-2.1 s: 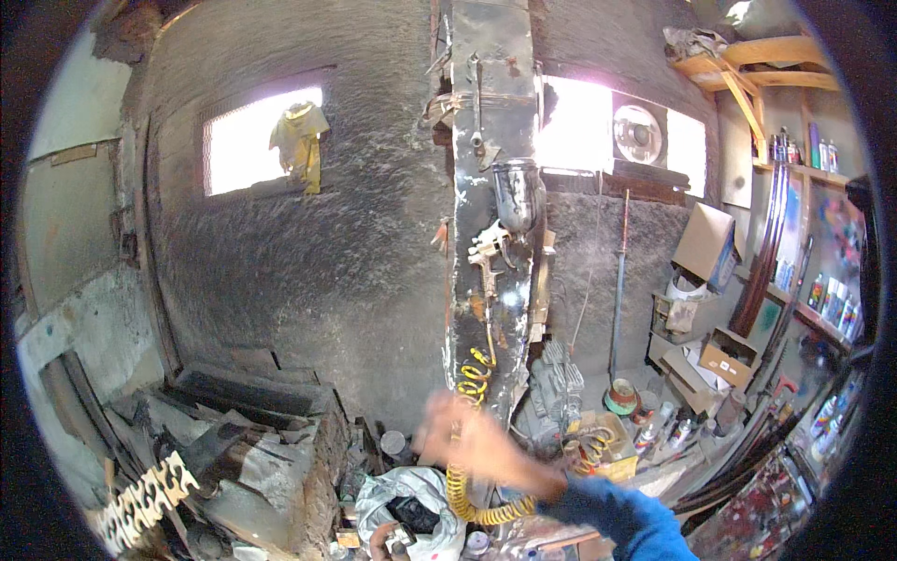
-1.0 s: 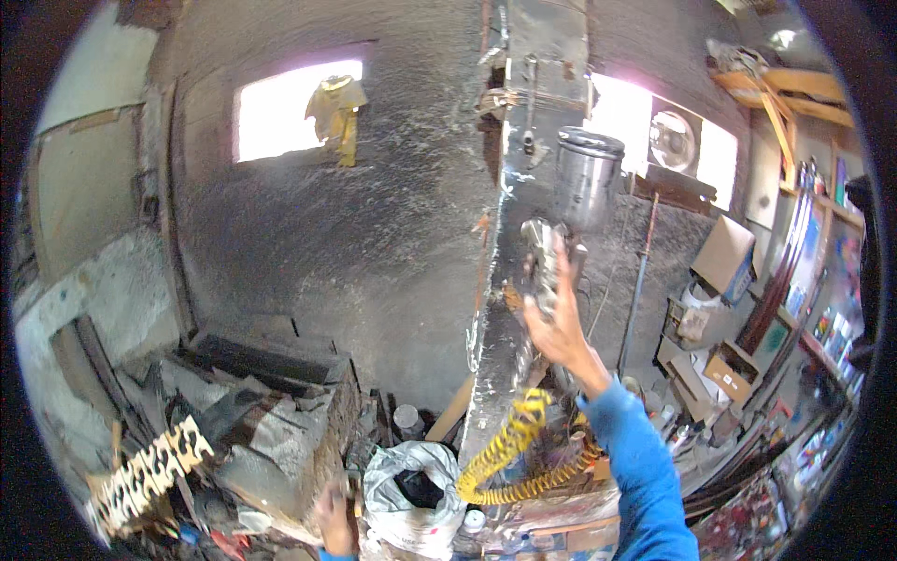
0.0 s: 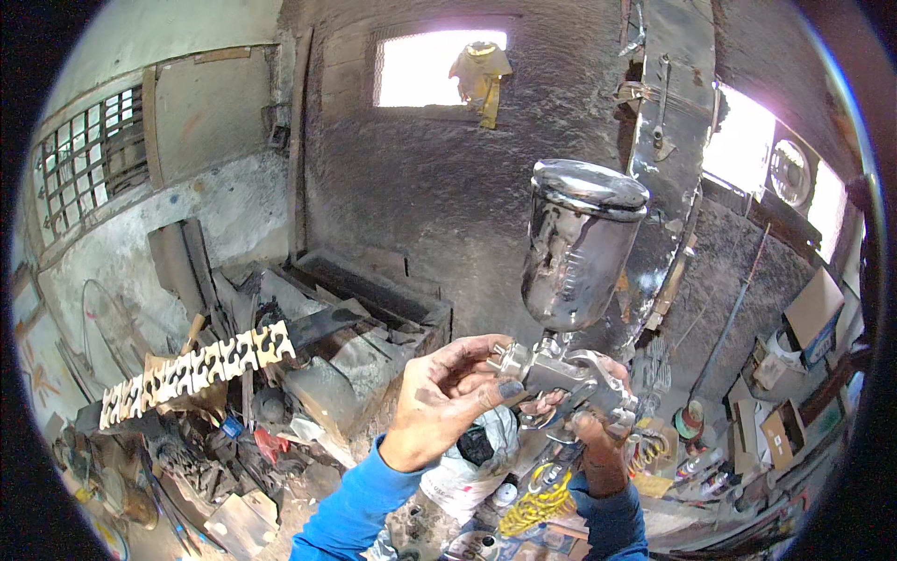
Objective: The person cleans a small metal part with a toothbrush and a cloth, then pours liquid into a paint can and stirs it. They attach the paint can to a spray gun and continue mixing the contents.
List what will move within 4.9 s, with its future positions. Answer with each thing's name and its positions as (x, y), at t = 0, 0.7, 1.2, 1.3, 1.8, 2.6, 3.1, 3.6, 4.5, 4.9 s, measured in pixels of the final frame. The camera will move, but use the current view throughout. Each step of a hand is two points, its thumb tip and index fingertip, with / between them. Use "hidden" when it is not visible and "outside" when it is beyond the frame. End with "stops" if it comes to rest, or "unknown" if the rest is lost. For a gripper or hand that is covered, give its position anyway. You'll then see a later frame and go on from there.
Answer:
metal spray gun with paint cup: (565, 344) (563, 363) (551, 369) (551, 371) (540, 376) (534, 367) (525, 367) (530, 374) (550, 382) (533, 426)
round metal cup lid: (590, 182) (597, 181) (578, 173) (574, 171) (560, 168) (556, 155) (544, 157) (557, 167) (596, 189) (603, 228)
yellow coiled air hose: (535, 511) (532, 535) (517, 536) (516, 538) (521, 550) (518, 553) (507, 549) (506, 541) (515, 527) (497, 520)
left hand: (508, 387)/(503, 343) (505, 401)/(453, 300) (487, 401)/(459, 294) (491, 399)/(468, 299) (486, 405)/(472, 314) (469, 403)/(460, 286) (463, 406)/(440, 293) (490, 445)/(504, 378) (511, 476)/(481, 385) (468, 476)/(478, 429)
right hand: (577, 419)/(584, 359) (582, 434)/(591, 373) (570, 426)/(583, 364) (568, 428)/(578, 366) (571, 437)/(583, 369) (581, 434)/(589, 362) (570, 431)/(575, 360) (610, 449)/(575, 393) (633, 447)/(589, 422) (573, 504)/(607, 440)

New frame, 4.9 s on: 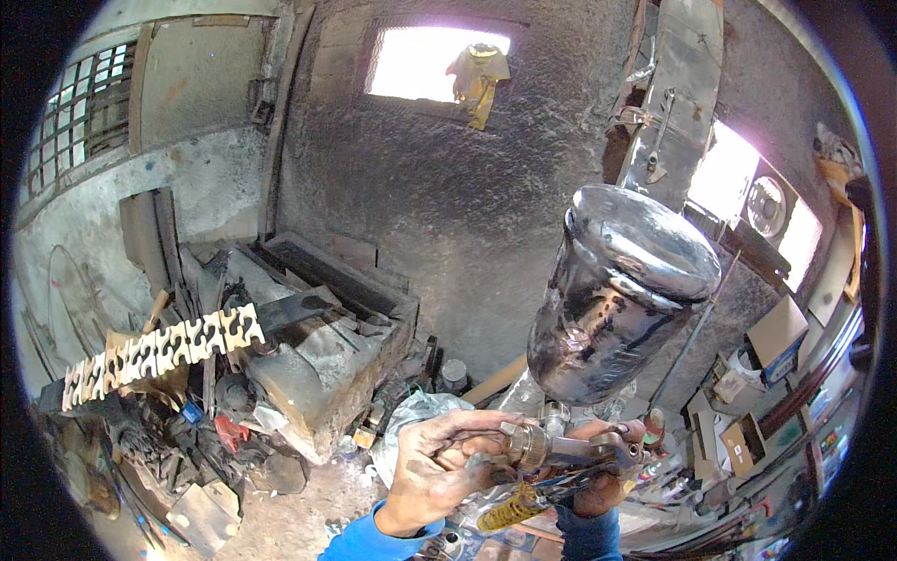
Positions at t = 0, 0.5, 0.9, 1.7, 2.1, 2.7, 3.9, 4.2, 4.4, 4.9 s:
metal spray gun with paint cup: (577, 410) (547, 403) (538, 387) (508, 341) (541, 355) (589, 380) (595, 312) (592, 324) (595, 325) (591, 334)
round metal cup lid: (645, 241) (582, 237) (553, 227) (540, 199) (580, 214) (646, 245) (643, 199) (618, 201) (622, 201) (625, 196)
yellow coiled air hose: (510, 509) (531, 523) (531, 537) (516, 549) (509, 528) (521, 501) (525, 507) (524, 528) (530, 532) (561, 516)
left hand: (496, 465)/(507, 418) (497, 449)/(488, 390) (496, 439)/(492, 380) (455, 354)/(466, 323) (452, 386)/(473, 319) (542, 417)/(527, 370) (528, 437)/(532, 421) (544, 451)/(554, 442) (547, 455)/(555, 441) (527, 455)/(541, 440)
right hand: (591, 486)/(613, 428) (546, 476)/(572, 423) (559, 462)/(561, 405) (495, 401)/(511, 351) (541, 423)/(551, 373) (590, 447)/(589, 412) (583, 357)/(605, 311) (591, 365)/(602, 322) (594, 369)/(604, 325) (572, 382)/(588, 334)

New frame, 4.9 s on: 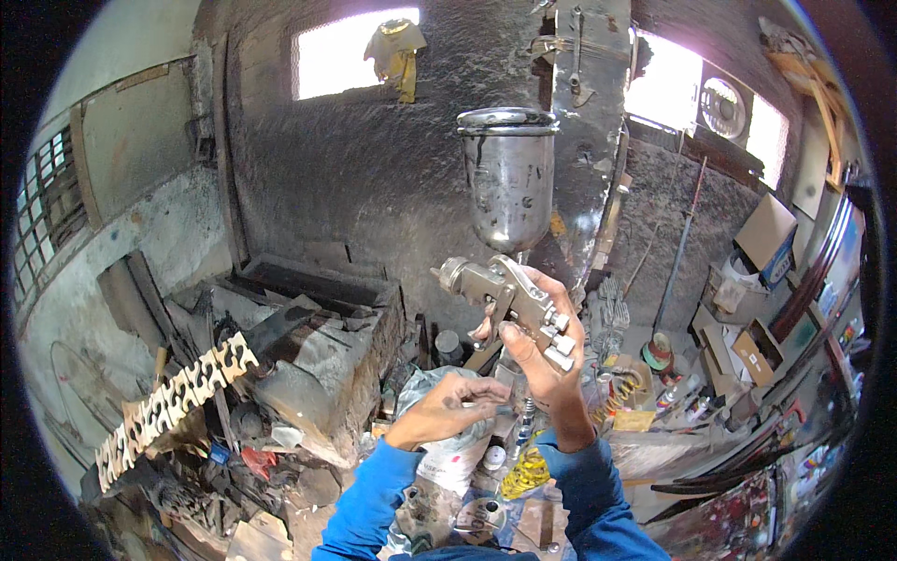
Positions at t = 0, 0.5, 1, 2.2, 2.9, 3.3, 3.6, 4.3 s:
metal spray gun with paint cup: (512, 273) (488, 283) (477, 314) (442, 426) (449, 451) (446, 471) (426, 469) (448, 479)
round metal cup lid: (507, 119) (481, 138) (464, 193) (441, 413) (451, 413) (528, 358) (552, 355) (538, 366)
yellow coiled air hose: (526, 475) (518, 485) (513, 484) (564, 420) (563, 415) (501, 443) (499, 458) (509, 455)
left hand: (496, 413)/(508, 394) (492, 388)/(527, 356) (485, 439)/(522, 413) (473, 447)/(435, 400) (479, 467)/(431, 414) (461, 473)/(429, 432) (450, 487)/(417, 440) (467, 509)/(435, 446)
right hand: (501, 329)/(512, 274) (463, 382)/(490, 309) (471, 455)/(473, 392) (438, 441)/(430, 395) (445, 405)/(434, 400) (566, 321)/(511, 319) (588, 322)/(535, 323) (579, 336)/(520, 331)

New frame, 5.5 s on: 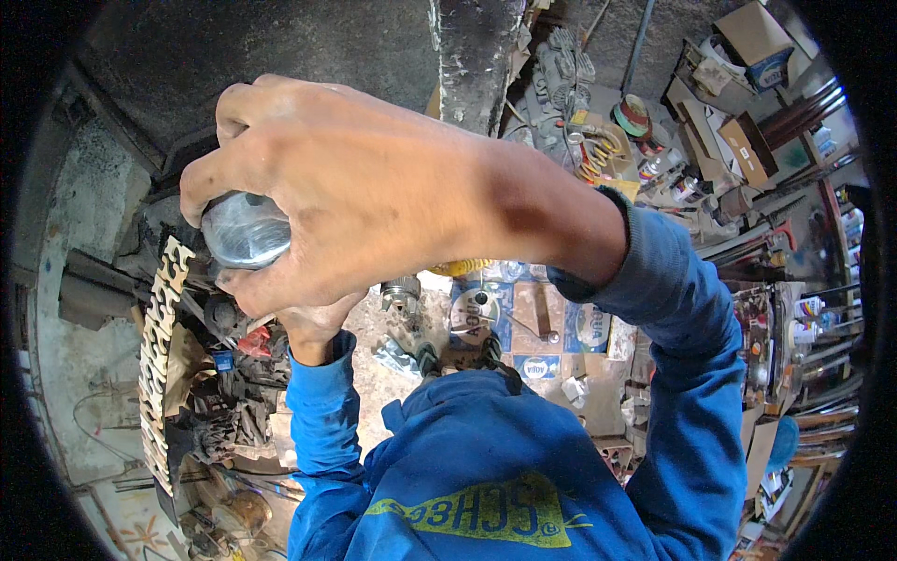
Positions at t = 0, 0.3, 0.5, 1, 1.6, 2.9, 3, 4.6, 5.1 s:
metal spray gun with paint cup: (255, 245) (283, 252) (320, 235) (302, 145) (268, 15) hidden hidden outside outside
round metal cup lid: (247, 229) (267, 232) (284, 218) (252, 0) hidden hidden hidden hidden hidden
yellow coiled air hose: (460, 268) (466, 265) (471, 263) (485, 257) (512, 287) (490, 245) (488, 242) (461, 172) (479, 195)
left hand: (373, 274)/(308, 217) (372, 271)/(289, 213) (395, 260)/(303, 183) (231, 127)/(288, 24) unknown
right hand: (257, 293)/(212, 208) (263, 297)/(235, 228) (260, 277)/(224, 198) (517, 38)/(501, 52) (369, 63)/(280, 130) unknown

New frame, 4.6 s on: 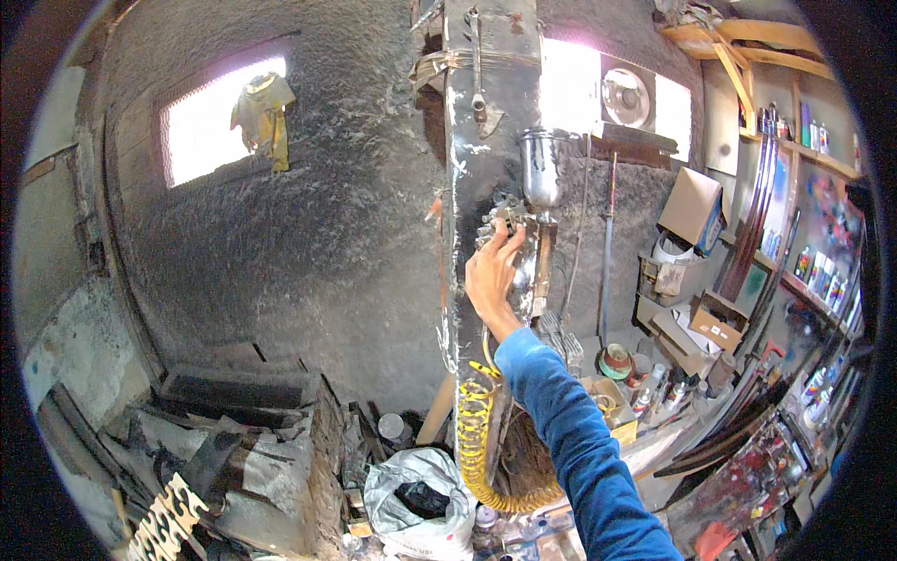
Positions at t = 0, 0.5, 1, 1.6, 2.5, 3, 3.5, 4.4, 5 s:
yellow coiled air hose: (479, 470) (499, 485) (507, 505) stops
small open can of dark paint: (506, 560) (506, 560) (506, 560) (506, 560) (502, 557) (516, 538) (518, 538) (529, 550) (523, 554)
thin wooden-handled brush: hidden hidden hidden hidden (518, 554) (536, 546) (546, 544) (555, 559) outside
left hand: outside/(362, 550) outside outside outside (506, 560)/(502, 549) (517, 544)/(516, 528) (521, 546)/(521, 528) (530, 552)/(526, 543) (523, 558)/(519, 547)
right hand: (484, 253)/(502, 221) (494, 240)/(505, 210) (464, 459)/(464, 432) outside (519, 557)/(517, 553) (536, 549)/(536, 546) (546, 545)/(545, 543) outside/(554, 558) outside

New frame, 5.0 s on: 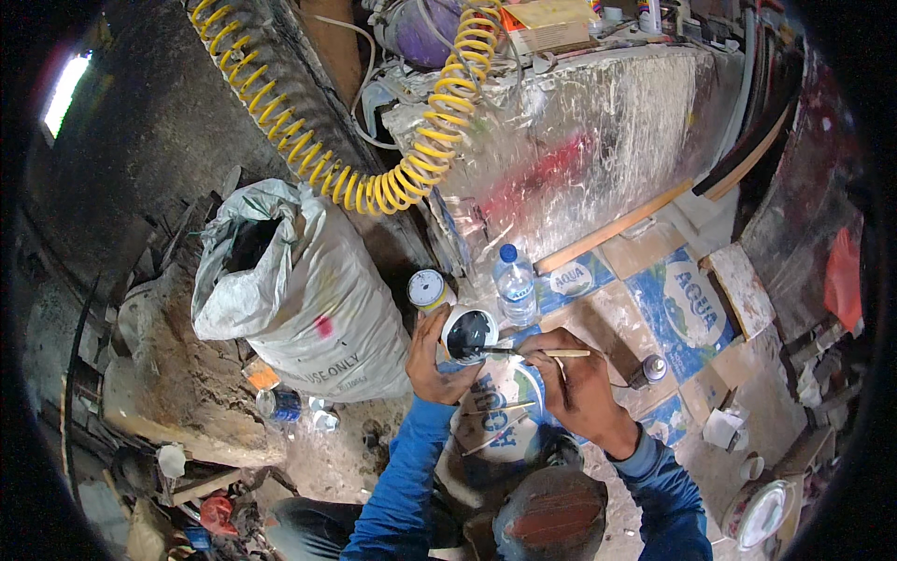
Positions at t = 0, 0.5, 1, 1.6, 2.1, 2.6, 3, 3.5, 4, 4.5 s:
small open can of dark paint: (468, 334) (463, 342) (482, 336) (473, 339) (470, 334) (505, 329) (522, 298) stops
thin wooden-handled brush: (530, 352) (559, 344) (525, 343) (518, 354) (550, 325) (520, 237) (486, 231) (481, 259) (488, 249) (483, 202)
left hand: (482, 350)/(445, 310) (483, 352)/(442, 312) (498, 352)/(462, 311) (494, 348)/(453, 319) (485, 345)/(447, 318) (513, 353)/(498, 311) (523, 327)/(517, 278) stops
right hand: (534, 362)/(528, 351) (553, 352)/(551, 341) (520, 364)/(513, 346) (516, 363)/(507, 348) (577, 318)/(567, 318) (519, 260)/(522, 249) (505, 273)/(499, 252) (505, 261)/(503, 253) (506, 257)/(508, 251) (514, 228)/(507, 211)

